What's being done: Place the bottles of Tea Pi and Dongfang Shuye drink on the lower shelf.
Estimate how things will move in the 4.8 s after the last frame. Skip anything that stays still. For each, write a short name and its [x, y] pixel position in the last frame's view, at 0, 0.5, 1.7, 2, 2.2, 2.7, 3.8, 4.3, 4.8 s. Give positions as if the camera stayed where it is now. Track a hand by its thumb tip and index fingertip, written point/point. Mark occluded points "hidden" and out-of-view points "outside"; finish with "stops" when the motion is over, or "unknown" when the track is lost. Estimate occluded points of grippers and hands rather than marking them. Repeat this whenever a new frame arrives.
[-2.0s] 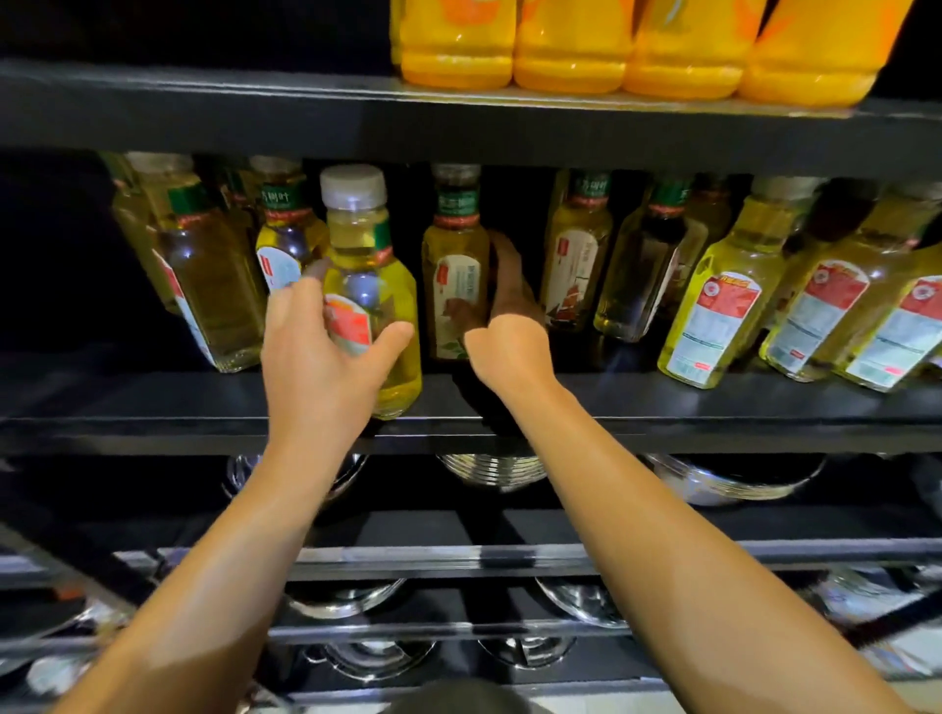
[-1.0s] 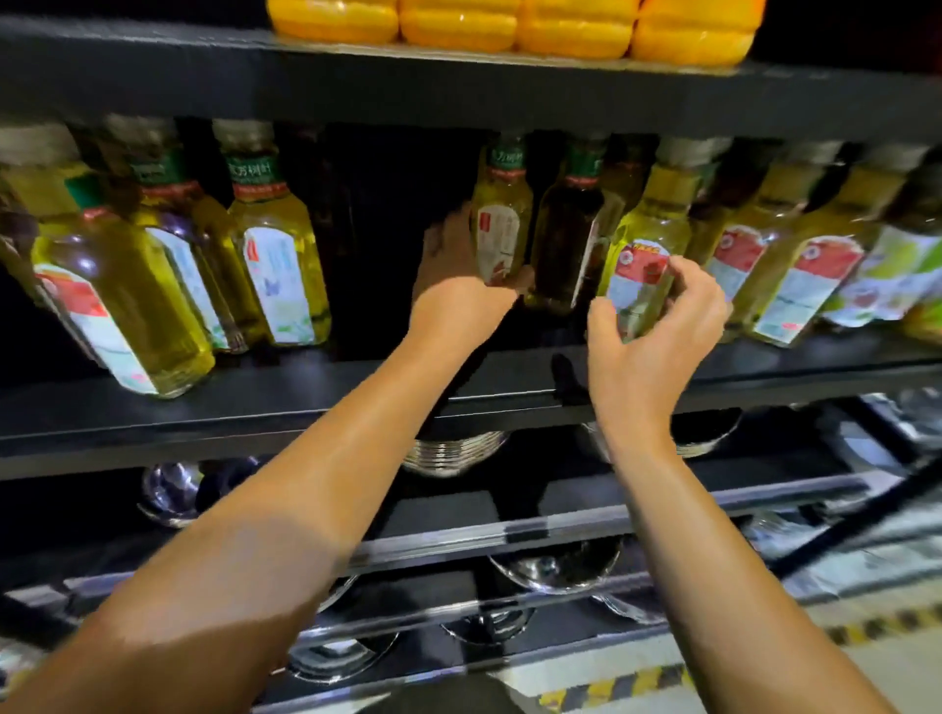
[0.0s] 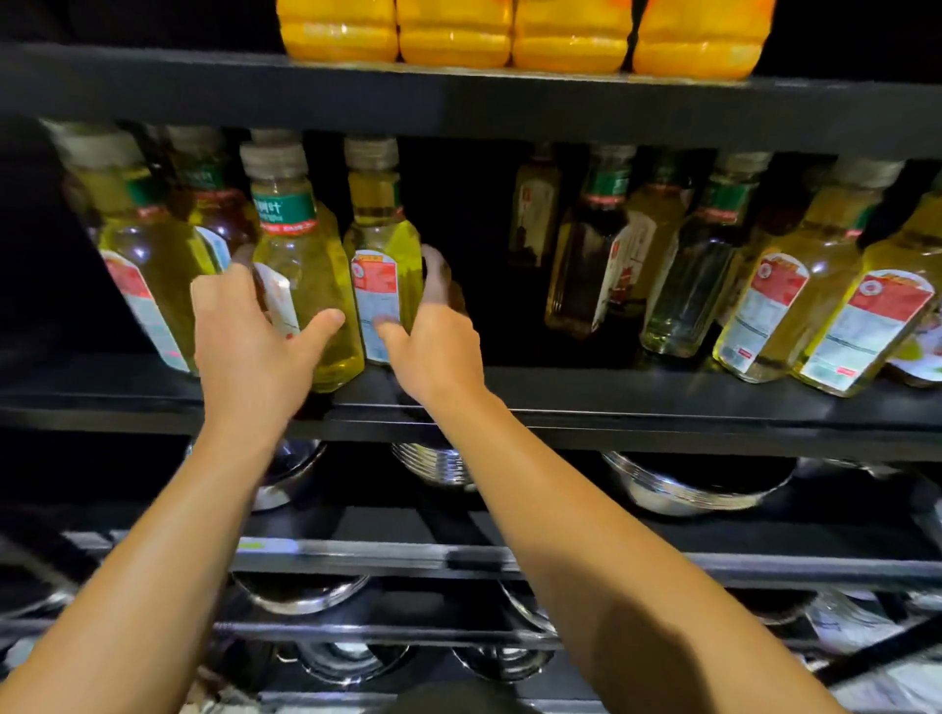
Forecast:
Dongfang Shuye tea bottle: [302, 277] [268, 266] stops
Dongfang Shuye tea bottle: [383, 258] [307, 220] [307, 220] [307, 220] [307, 220] [307, 220] [307, 220] hidden hidden
Dongfang Shuye tea bottle: [589, 250] [589, 250] [391, 264] [368, 255] [369, 268] stops
Dongfang Shuye tea bottle: [695, 265] [695, 265] [470, 258] [451, 242] stops
Dongfang Shuye tea bottle: [648, 238] [648, 238] [648, 238] [648, 238] [648, 238] [643, 230] [507, 263] [524, 272] [524, 272]
Dongfang Shuye tea bottle: [787, 280] [787, 280] [787, 280] [787, 280] [787, 280] [790, 277] [555, 253] [580, 253] [580, 253]
Dongfang Shuye tea bottle: [876, 297] [876, 297] [876, 297] [876, 297] [876, 297] [876, 297] [876, 297] [876, 297] [707, 276]
left hand: [336, 312]/[269, 292] [511, 300]/[465, 250] [417, 287]/[342, 212] [406, 290]/[328, 223] [553, 309]/[509, 280] [677, 244]/[611, 200] [527, 302]/[470, 259] [692, 344]/[659, 287] [729, 307]/[691, 244]
right hand: [378, 313]/[419, 266] [616, 291]/[654, 301] [456, 280]/[503, 235] [458, 296]/[504, 229] [626, 302]/[664, 293] [763, 314]/[805, 300] [541, 279]/[584, 229] [870, 328]/outside [684, 342]/[713, 350]

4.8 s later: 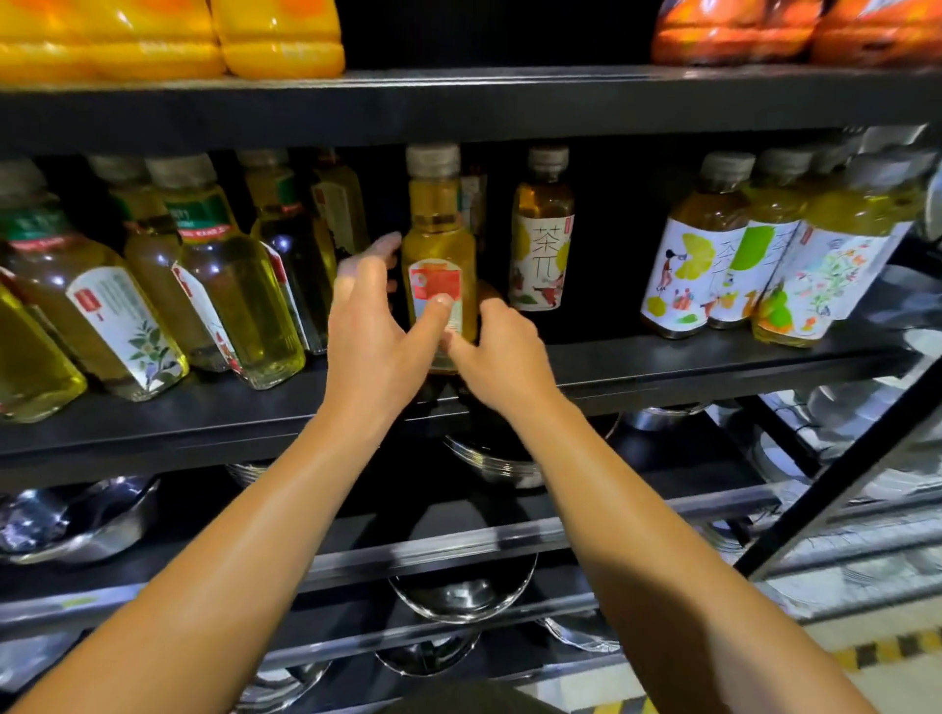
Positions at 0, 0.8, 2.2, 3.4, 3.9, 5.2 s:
Dongfang Shuye tea bottle: [231, 280] [229, 258] [249, 283] stops
Dongfang Shuye tea bottle: [439, 262] [290, 237] [306, 253] stops
Tea Pi bottle with amber tea and lemon label: [473, 203] hidden [467, 191] [467, 276] stops
Tea Pi bottle with amber tea and lemon label: [542, 233] hidden [562, 233] [530, 260] stops
Tea Pi bottle with yellow tea and green fruit label: [827, 253] [827, 253] [827, 253] [827, 253] [827, 253] [801, 263]
left hand: [442, 291]/[401, 233] [242, 299]/[167, 233] [491, 217]/[452, 200] [579, 346]/[540, 299] [775, 286]/[716, 250] [766, 274]/[726, 224]
right hand: [438, 327]/[473, 331] [307, 316]/[321, 256] [534, 260]/[579, 244] [649, 316]/[680, 283] [908, 251]/outside [754, 304]/[776, 247]

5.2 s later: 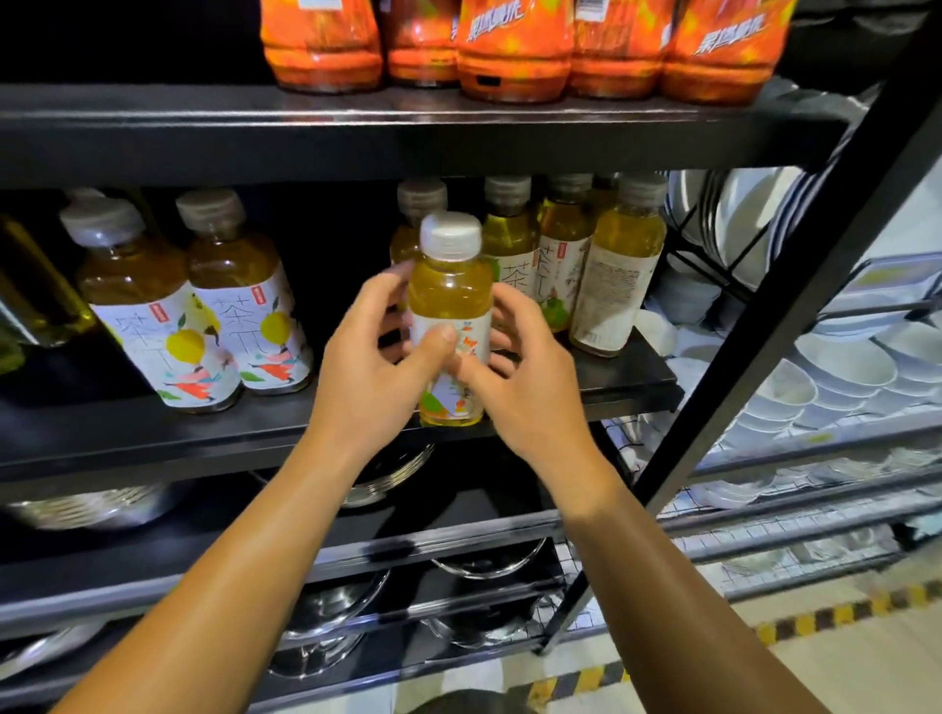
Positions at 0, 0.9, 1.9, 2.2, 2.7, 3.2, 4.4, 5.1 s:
Tea Pi bottle with yellow tea and green fruit label: [450, 321] [351, 275] [321, 259] stops
Tea Pi bottle with yellow tea and green fruit label: [509, 250] [499, 264] [485, 247] [495, 230] stops
Tea Pi bottle with yellow tea and green fruit label: [618, 268] [618, 268] [595, 278] [524, 280] [457, 265] [441, 267] [473, 286] [467, 286]
Tea Pi bottle with yellow tea and green fruit label: [562, 253] [562, 253] [562, 253] [562, 253] [550, 247] [542, 265] [548, 279] [547, 278]
left hand: [446, 325]/[419, 264] [373, 279]/[301, 241] [530, 320]/[493, 266] [539, 328]/[503, 273] [487, 305]/[437, 254] [478, 273]/[409, 251] [466, 314]/[457, 261] [468, 300]/[438, 243]
right hand: [450, 353]/[477, 291] [492, 289]/[531, 285] [574, 299]/[601, 297] [531, 294]/[543, 294] [518, 259]/[583, 214] [520, 286]/[555, 235] [541, 299]/[557, 282] [544, 281]/[557, 273]

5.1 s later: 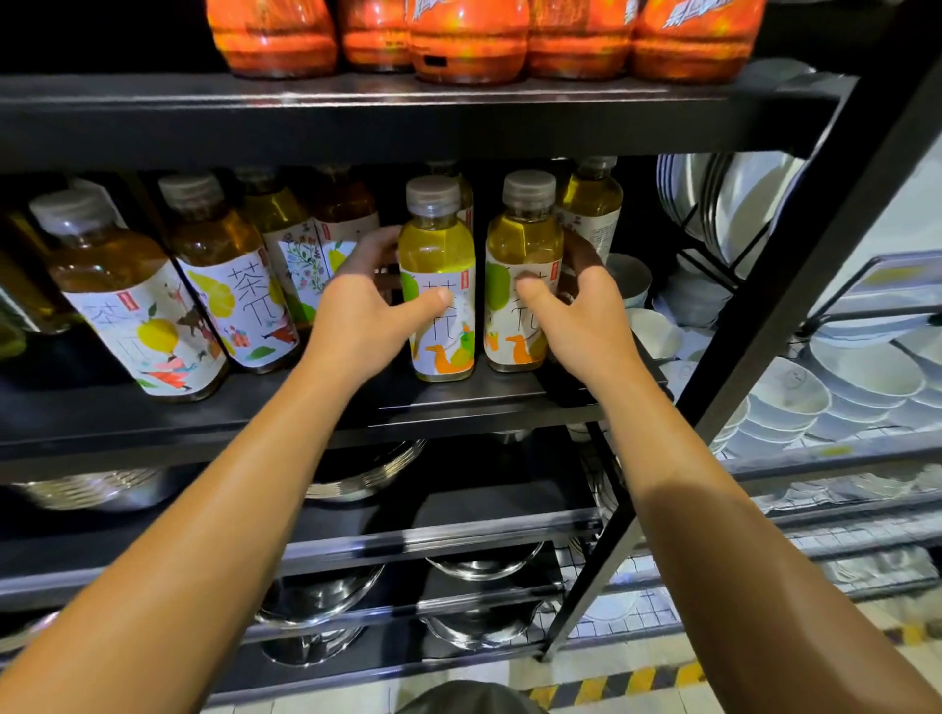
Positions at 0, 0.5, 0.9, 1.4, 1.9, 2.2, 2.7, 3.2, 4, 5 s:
Tea Pi bottle with yellow tea and green fruit label: [459, 188] [459, 188] [459, 188] [459, 188] [459, 188] [430, 174] [437, 170] [440, 158] [412, 212] [412, 212]
Tea Pi bottle with yellow tea and green fruit label: [437, 280] [435, 262] [442, 262] [441, 259] [443, 259] [443, 259] [450, 250] [454, 243] [421, 217] [421, 217]
Tea Pi bottle with yellow tea and green fruit label: [523, 272] [505, 262] [511, 262] [511, 262] [511, 262] [515, 258] [514, 243] [516, 237] stops
Tea Pi bottle with yellow tea and green fruit label: [590, 218] [590, 218] [582, 237] [570, 237] [529, 165] [516, 155] [498, 155] [502, 145] hidden hidden
left hand: [440, 294]/[412, 235] [445, 269]/[415, 234] [448, 277]/[419, 238] [448, 278]/[418, 237] [462, 280]/[437, 241] [462, 261]/[440, 244] [476, 276]/[460, 241] [469, 252]/[450, 238] [215, 327]/[193, 306] [145, 377]/[139, 322]
right hand: [518, 275]/[537, 268] [502, 270]/[527, 244] [600, 204]/[611, 209] [583, 227]/[589, 222] [557, 237]/[556, 252] [504, 300]/[532, 236] [496, 285]/[506, 228] [505, 245]/[522, 208] [341, 277]/[354, 257] [216, 325]/[228, 313]

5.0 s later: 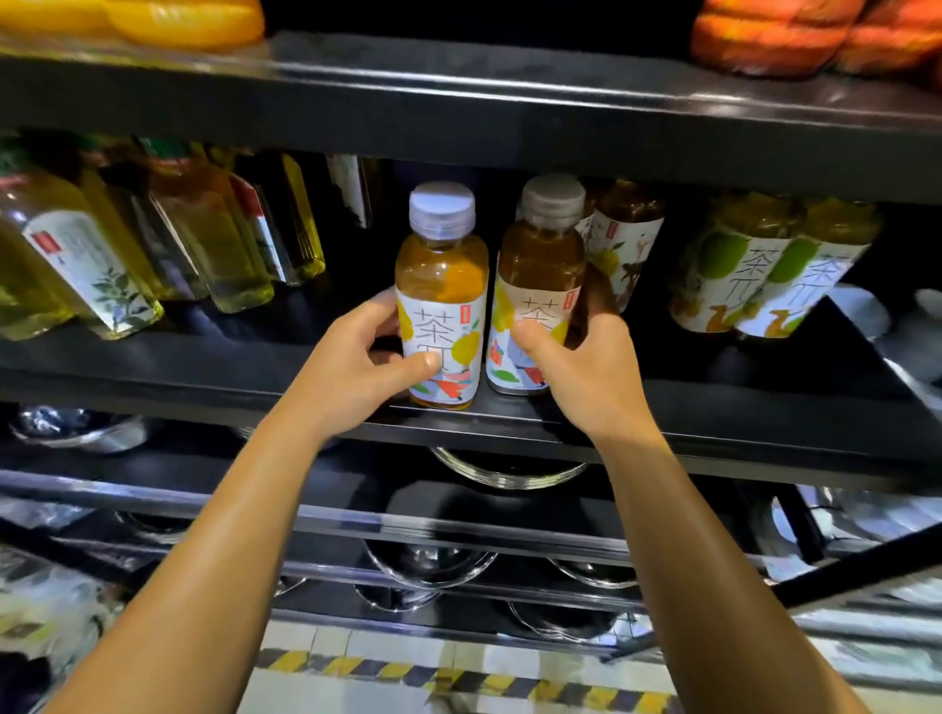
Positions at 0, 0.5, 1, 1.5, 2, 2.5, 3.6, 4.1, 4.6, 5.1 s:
Tea Pi bottle with amber tea and lemon label: [442, 299] [669, 326] [817, 308] [824, 301] [870, 269] stops
Tea Pi bottle with amber tea and lemon label: [537, 290] [751, 323] [891, 310] [865, 299] outside stops
Tea Pi bottle with amber tea and lemon label: [621, 243] [621, 243] [621, 243] [621, 243] [621, 243] [621, 245] [694, 342] [723, 344] [763, 358] [941, 369]
Tea Pi bottle with yellow tea and green fruit label: [586, 221] [586, 221] [586, 221] [586, 221] [586, 221] [547, 238] [598, 338] [627, 332] [664, 342] [832, 358]
left hand: [438, 363]/[438, 305] [641, 382]/[632, 324] [756, 351]/[725, 298] [742, 332]/[716, 281] [713, 335]/[660, 294] [564, 296]/[517, 250] [598, 398]/[574, 317] [633, 386]/[595, 305] [663, 400]/[643, 322] [833, 403]/[783, 335]
right hand: [514, 323]/[532, 312] [719, 360]/[744, 332] [846, 335]/[854, 328] [819, 326]/[860, 281] [868, 354]/[895, 335] [604, 255]/[679, 204] [677, 375]/[693, 332] [693, 398]/[781, 319] [719, 395]/[773, 334] [898, 407]/outside

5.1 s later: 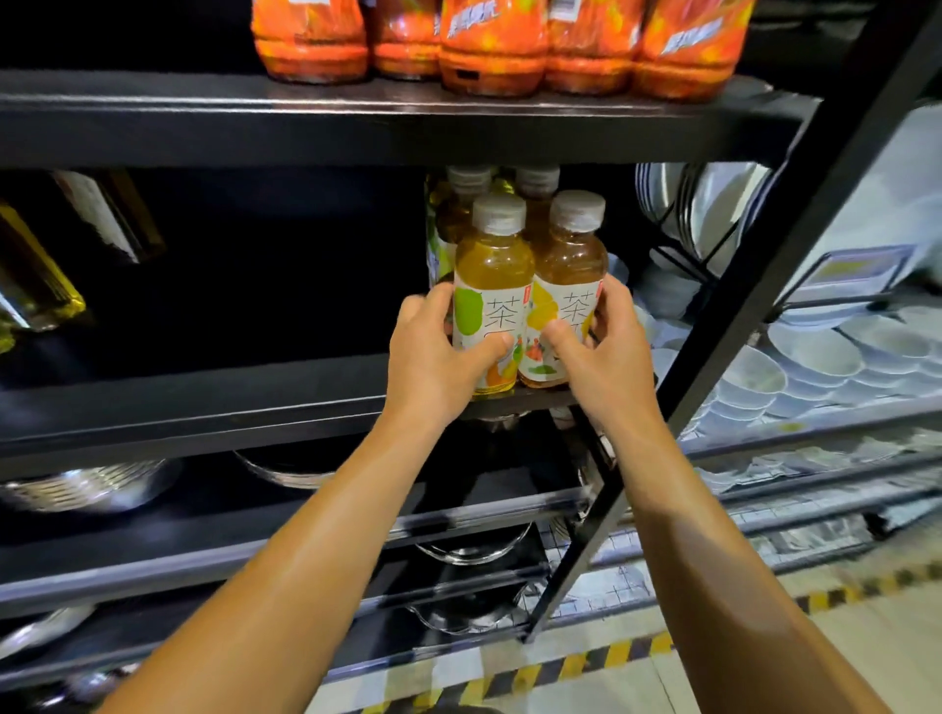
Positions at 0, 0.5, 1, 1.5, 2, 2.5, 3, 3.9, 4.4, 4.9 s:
Dongfang Shuye tea bottle: outside outside outside outside outside outside outside outside outside [25, 284]
Tea Pi bottle with amber tea and lemon label: [567, 291] [552, 280] [543, 268] [540, 269] [535, 266] [537, 266] [538, 270] hidden hidden hidden
Tea Pi bottle with yellow tea and green fruit label: [492, 297] [480, 286] [476, 272] [476, 274] [472, 272] [476, 274] [470, 270] hidden hidden hidden
left hand: [508, 333]/[471, 288] [492, 322]/[452, 280] [484, 302]/[440, 248] [494, 279]/[445, 232] [479, 274]/[447, 233] [480, 281]/[463, 238] [331, 362]/[289, 303] outside outside outside
right hand: [550, 327]/[577, 273] [531, 313]/[557, 276] [523, 295]/[551, 278] [527, 294]/[546, 262] [521, 291]/[521, 267] [522, 288]/[544, 246] [367, 378]/[388, 292] outside outside outside

